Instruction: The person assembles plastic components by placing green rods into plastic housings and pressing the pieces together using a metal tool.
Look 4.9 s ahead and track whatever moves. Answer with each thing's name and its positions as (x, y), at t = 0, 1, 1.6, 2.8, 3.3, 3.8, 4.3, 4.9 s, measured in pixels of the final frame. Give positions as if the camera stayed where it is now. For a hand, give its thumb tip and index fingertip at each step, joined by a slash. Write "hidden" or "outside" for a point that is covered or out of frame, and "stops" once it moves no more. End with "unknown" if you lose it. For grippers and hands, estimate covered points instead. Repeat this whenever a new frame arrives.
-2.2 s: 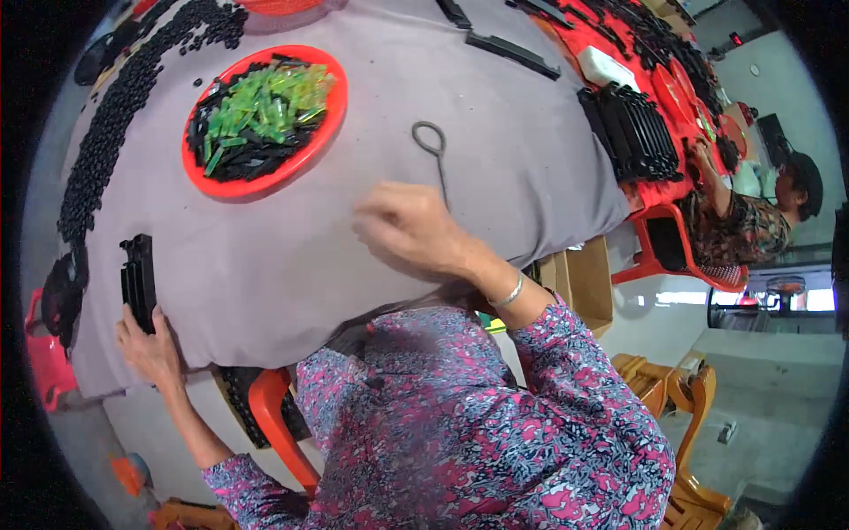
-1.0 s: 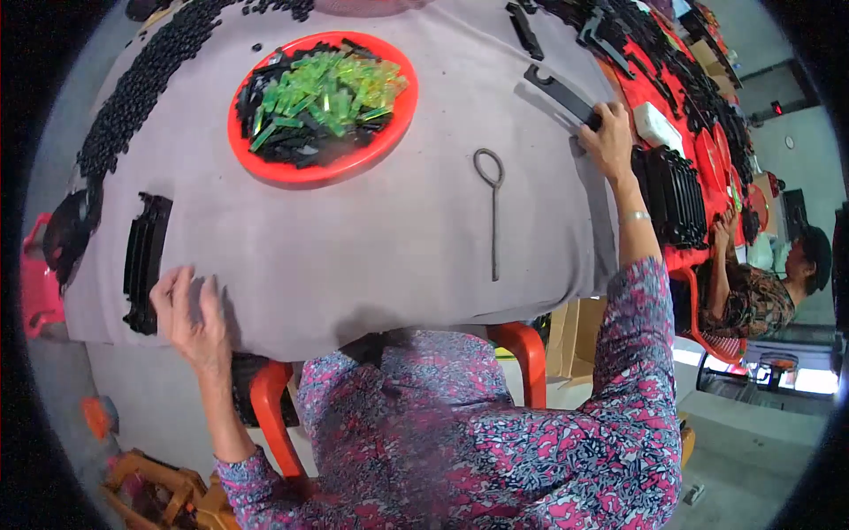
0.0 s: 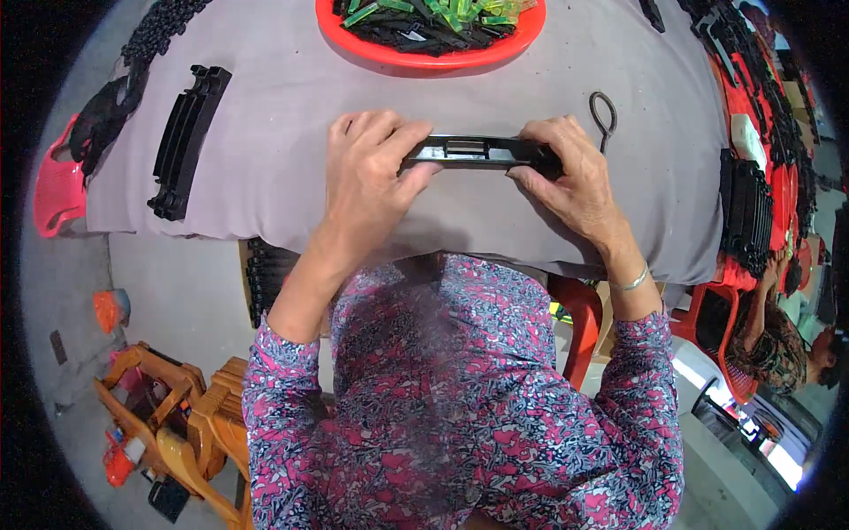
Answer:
long black plastic housing: (462, 152) (453, 155) (460, 159) (431, 170) (434, 169) (442, 170) (445, 169) (429, 169)
left hand: (431, 167)/(428, 134) (423, 153)/(410, 90) (428, 157)/(427, 96) (443, 188)/(438, 154) (454, 163)/(463, 142) (449, 166)/(455, 151) (445, 162)/(451, 147) (422, 186)/(428, 144)
right hand: (520, 173)/(527, 137) (503, 185)/(516, 155) (457, 21)/(468, 12) (480, 171)/(485, 163) (477, 164)/(483, 162) (492, 171)/(499, 162) (477, 189)/(474, 165) (458, 190)/(451, 173)

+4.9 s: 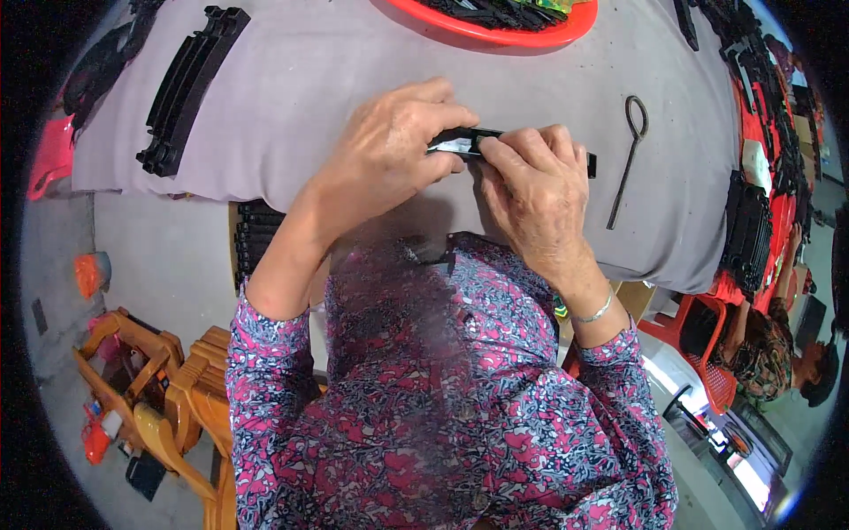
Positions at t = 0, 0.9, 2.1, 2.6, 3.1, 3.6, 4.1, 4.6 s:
long black plastic housing: (486, 146) (494, 153) (499, 178) (501, 178) stops
translucent green rod: (498, 142) (497, 147) (506, 172) (509, 171) (510, 169) (509, 163) stops
small black plastic strip: hidden hidden hidden hidden hidden (565, 69) (512, 137) (512, 169)
left hand: (452, 162)/(465, 118) (446, 175)/(462, 121) (444, 189)/(475, 153) (452, 193)/(478, 156) (452, 186)/(478, 152) (463, 185)/(477, 138) (492, 153)/(502, 110) (488, 172)/(514, 128)
right hand: (489, 171)/(486, 152) (628, 121)/(627, 115) outside outside outside (574, 50)/(569, 48) (531, 132)/(527, 123) (532, 188)/(531, 167)

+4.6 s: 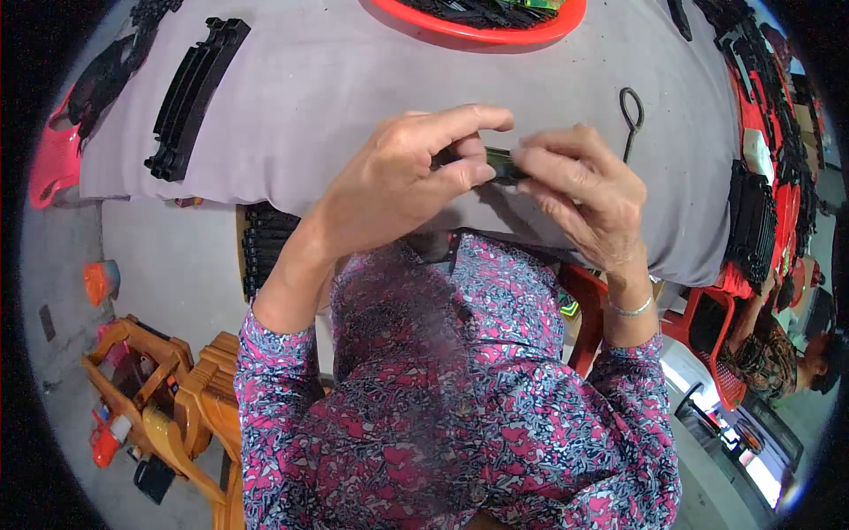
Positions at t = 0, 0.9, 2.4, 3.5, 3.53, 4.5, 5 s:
small black plastic strip: (501, 163) (511, 179) (507, 167) (508, 168) (508, 168) (510, 166) (513, 161)
left hand: (477, 167)/(501, 123) (465, 187)/(476, 150) (475, 193)/(485, 149) (482, 163)/(484, 151) (483, 164)/(485, 151) (497, 168)/(488, 160) (493, 163)/(487, 153)
right hand: (522, 181)/(518, 159) (539, 183)/(540, 166) (534, 175)/(537, 166) (535, 168)/(542, 162) (534, 169)/(541, 164) (536, 162)/(544, 152) (532, 191)/(533, 170)

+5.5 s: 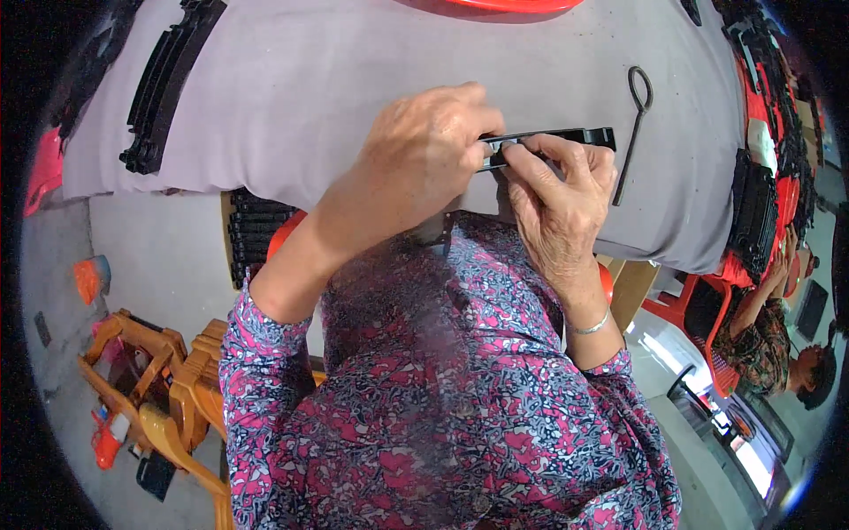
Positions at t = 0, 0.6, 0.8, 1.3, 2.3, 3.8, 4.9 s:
long black plastic housing: (501, 150) (493, 153) (491, 154) (493, 152) (485, 153) (519, 148) (518, 150)
left hand: (479, 142)/(480, 128) (468, 141)/(482, 129) (467, 140)/(481, 130) (478, 144)/(479, 130) (465, 142)/(483, 124) (514, 141)/(517, 126) (515, 144)/(521, 123)
right hand: (513, 173)/(508, 153) (515, 173)/(512, 155) (512, 177)/(507, 159) (508, 175)/(511, 165) (505, 181)/(505, 166) (621, 117)/(628, 107) (732, 125)/(669, 142)

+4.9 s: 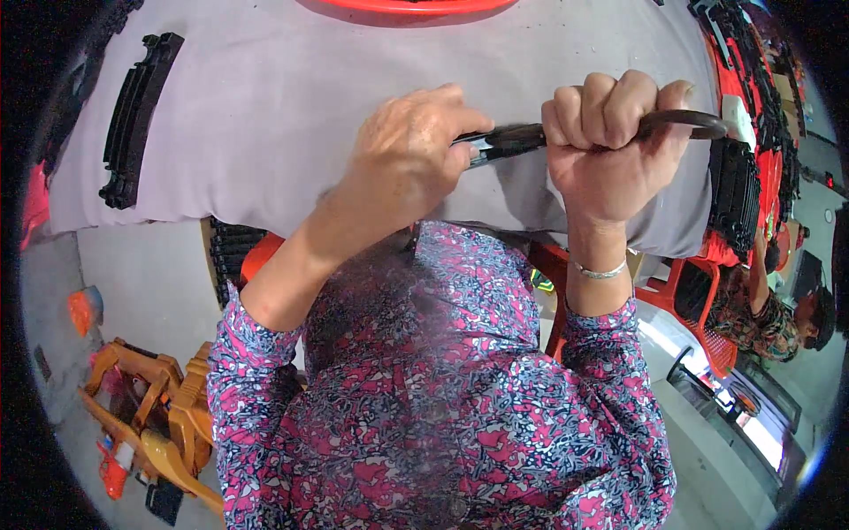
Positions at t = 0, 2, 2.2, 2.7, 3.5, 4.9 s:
metal rod tool with loop handle: (604, 129) (579, 149) (595, 143) (596, 136) (599, 138) (603, 130)
right hand: (693, 99)/(625, 125) (629, 107)/(582, 157) (649, 97)/(595, 148) (649, 99)/(597, 147) (666, 109)/(599, 143) (667, 99)/(609, 136)

